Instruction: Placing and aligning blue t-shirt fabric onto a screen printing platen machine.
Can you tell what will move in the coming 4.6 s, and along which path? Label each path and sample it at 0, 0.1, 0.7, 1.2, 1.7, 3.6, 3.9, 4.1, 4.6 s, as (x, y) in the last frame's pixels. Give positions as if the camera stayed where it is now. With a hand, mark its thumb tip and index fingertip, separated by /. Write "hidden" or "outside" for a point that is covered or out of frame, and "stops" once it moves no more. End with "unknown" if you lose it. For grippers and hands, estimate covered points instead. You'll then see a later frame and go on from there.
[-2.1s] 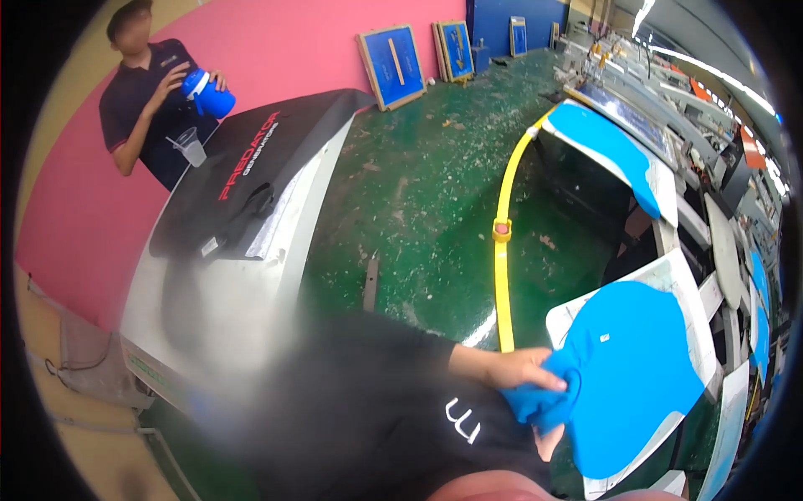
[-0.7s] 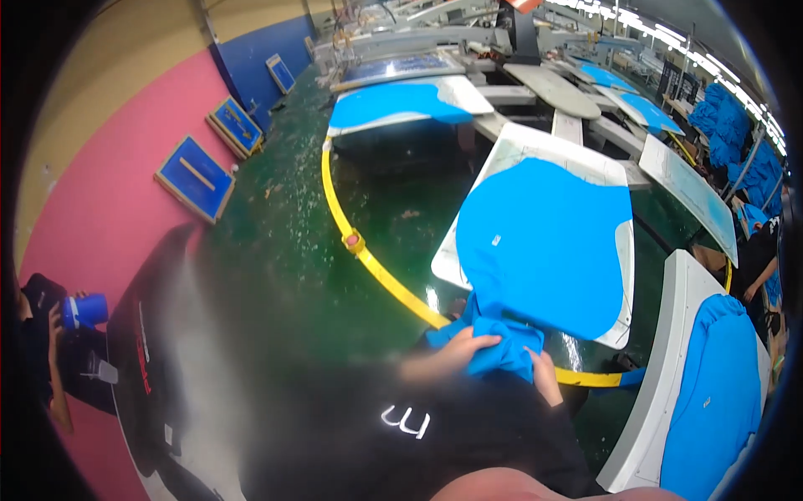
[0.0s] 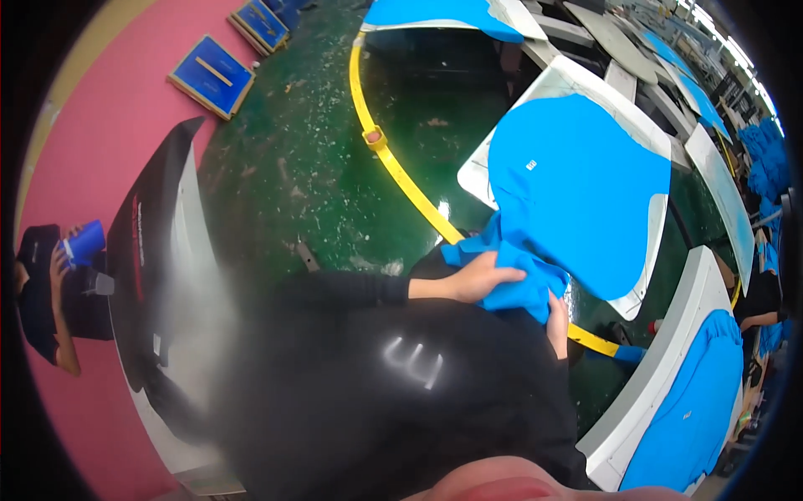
blue t-shirt fabric panel: (517, 281) (519, 281) (515, 280) (527, 276) (541, 258) (696, 168) (756, 178) (668, 138) (610, 170)
left hand: (524, 282)/(531, 278) (524, 278)/(530, 271) (524, 278)/(529, 271) (534, 274)/(536, 268) (534, 219)/(537, 207) (663, 4)/(668, 6) (622, 8)/(624, 8) (597, 52)/(591, 49) (550, 147)/(536, 122)
right hand: (549, 291)/(541, 281) (551, 295)/(544, 282) (545, 301)/(538, 287) (555, 291)/(548, 285) (610, 307)/(604, 294) unknown

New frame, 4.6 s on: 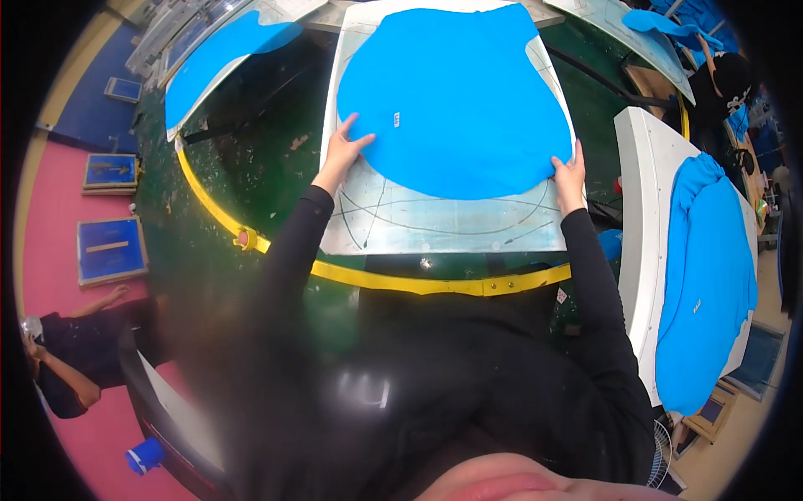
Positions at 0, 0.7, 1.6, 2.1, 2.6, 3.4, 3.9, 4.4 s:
blue t-shirt fabric panel: (452, 106) (448, 127) (447, 137) (449, 142) (445, 149) (451, 148) (445, 142) (445, 142)
left hand: (372, 134)/(344, 115) (354, 195)/(335, 160) (357, 219)/(332, 179) (367, 215)/(349, 192) (377, 232)/(348, 204) (375, 98)/(358, 78) (327, 210)/(288, 208) (439, 311)/(418, 265)
right hand: (555, 158)/(563, 147) (544, 217)/(567, 193) (541, 237)/(562, 209) (534, 235)/(550, 215) (523, 244)/(533, 223) (522, 304)/(518, 290) (521, 298)/(515, 281) (614, 272)/(623, 254)

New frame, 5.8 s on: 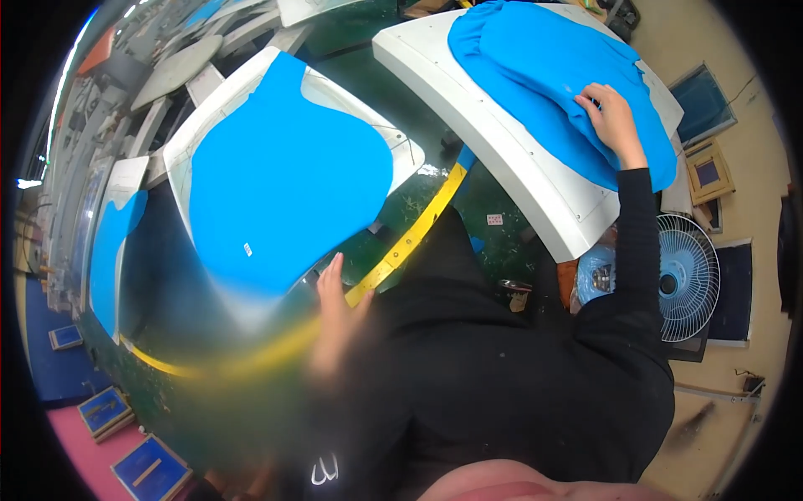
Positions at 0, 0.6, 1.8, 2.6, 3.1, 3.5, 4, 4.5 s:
blue t-shirt fabric panel: (565, 81) (571, 86) (534, 160) (472, 121) (332, 32) (264, 41) (240, 13) (264, 83)
left hand: (370, 293)/(341, 257) (372, 293)/(345, 256) (455, 205)/(454, 206) (350, 137)/(350, 134) (183, 14)/(167, 11) (168, 36)/(160, 34) (153, 60)/(152, 54) (221, 161)/(214, 153)
right hand: (581, 100)/(588, 102) (564, 99)/(573, 112) (607, 186)/(621, 187) (647, 95)/(643, 82) outside outside outside (359, 64)/(358, 46)

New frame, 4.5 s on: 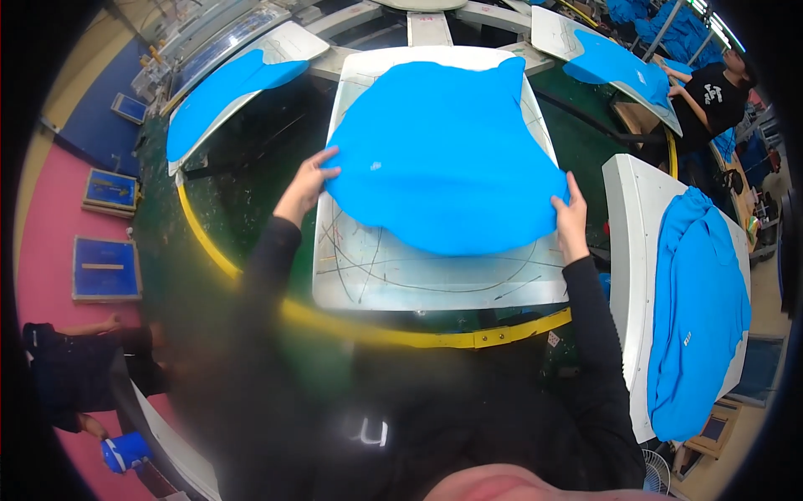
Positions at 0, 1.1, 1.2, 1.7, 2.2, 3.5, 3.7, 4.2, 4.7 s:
blue t-shirt fabric panel: (442, 157) (417, 239) (418, 241) (421, 246) (427, 266) (419, 218) (419, 220) (222, 184) (222, 184)
blue t-shirt fabric panel: (698, 313) (698, 313) (698, 313) (698, 313) (698, 313) (698, 313) (698, 313) (698, 313) (698, 334)
left hand: (340, 173)/(340, 152) (358, 273)/(328, 237) (357, 276)/(325, 237) (357, 285)/(325, 246) (368, 290)/(342, 261) (359, 153)/(338, 134) (382, 185)/(368, 155) (400, 268)/(386, 233) unknown
right hand: (552, 200)/(567, 175) (539, 282)/(559, 259) (539, 285)/(560, 262) (539, 293)/(560, 270) (519, 304)/(534, 280) (527, 353)/(528, 339) (511, 347)/(509, 335) (667, 365)/(672, 361) (675, 355)/(680, 349)

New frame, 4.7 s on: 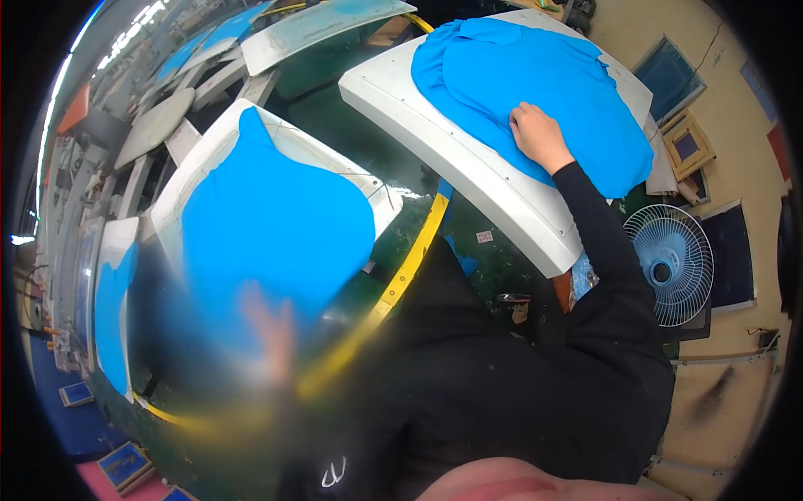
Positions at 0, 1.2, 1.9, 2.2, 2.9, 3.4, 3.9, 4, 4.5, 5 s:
blue t-shirt fabric panel: (540, 98) (531, 100) (519, 156) (520, 151) (269, 144) (194, 97) (221, 152) (234, 183) (261, 222) (262, 224)
right hand: (512, 126)/(512, 119) (507, 74)/(513, 83) (488, 198)/(491, 190) (590, 141)/(602, 152) outside outside (285, 59)/(283, 41) (298, 102)/(294, 84) (345, 188)/(341, 170) (350, 192)/(352, 164)

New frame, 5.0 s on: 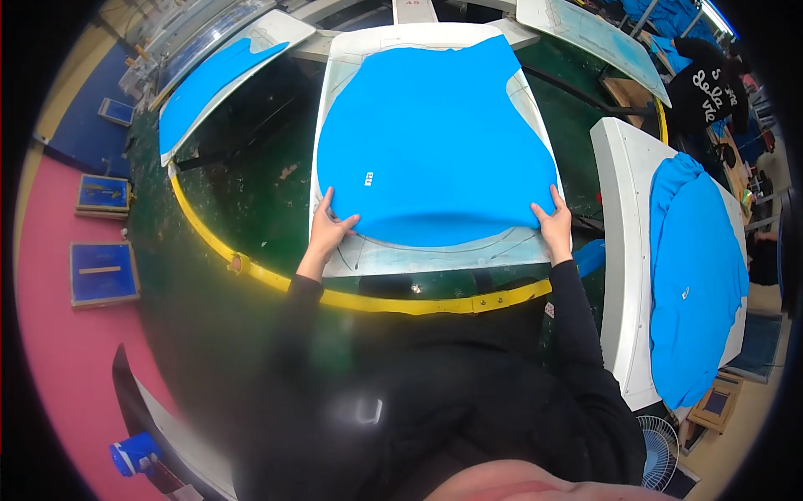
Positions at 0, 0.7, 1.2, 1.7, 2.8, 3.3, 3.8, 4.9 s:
blue t-shirt fabric panel: (433, 144) (430, 159) (431, 164) (429, 167) (439, 169) (432, 162) stops
blue t-shirt fabric panel: (695, 278) (695, 278) (695, 278) (695, 278) (695, 278) (695, 278) (688, 297) (674, 295)
left hand: (360, 220)/(332, 190) (352, 245)/(323, 212) (349, 250)/(321, 214) (369, 253)/(346, 228) (367, 119)/(347, 101) (333, 187)/(303, 172) (387, 227)/(369, 195) (641, 269)/(634, 255)
right hand: (532, 205)/(552, 185) (531, 240)/(551, 213) (527, 245)/(546, 217) (509, 253)/(519, 231) (575, 297)/(585, 270) (658, 296)/(662, 284) (654, 328)/(658, 326) (626, 290)/(622, 285)

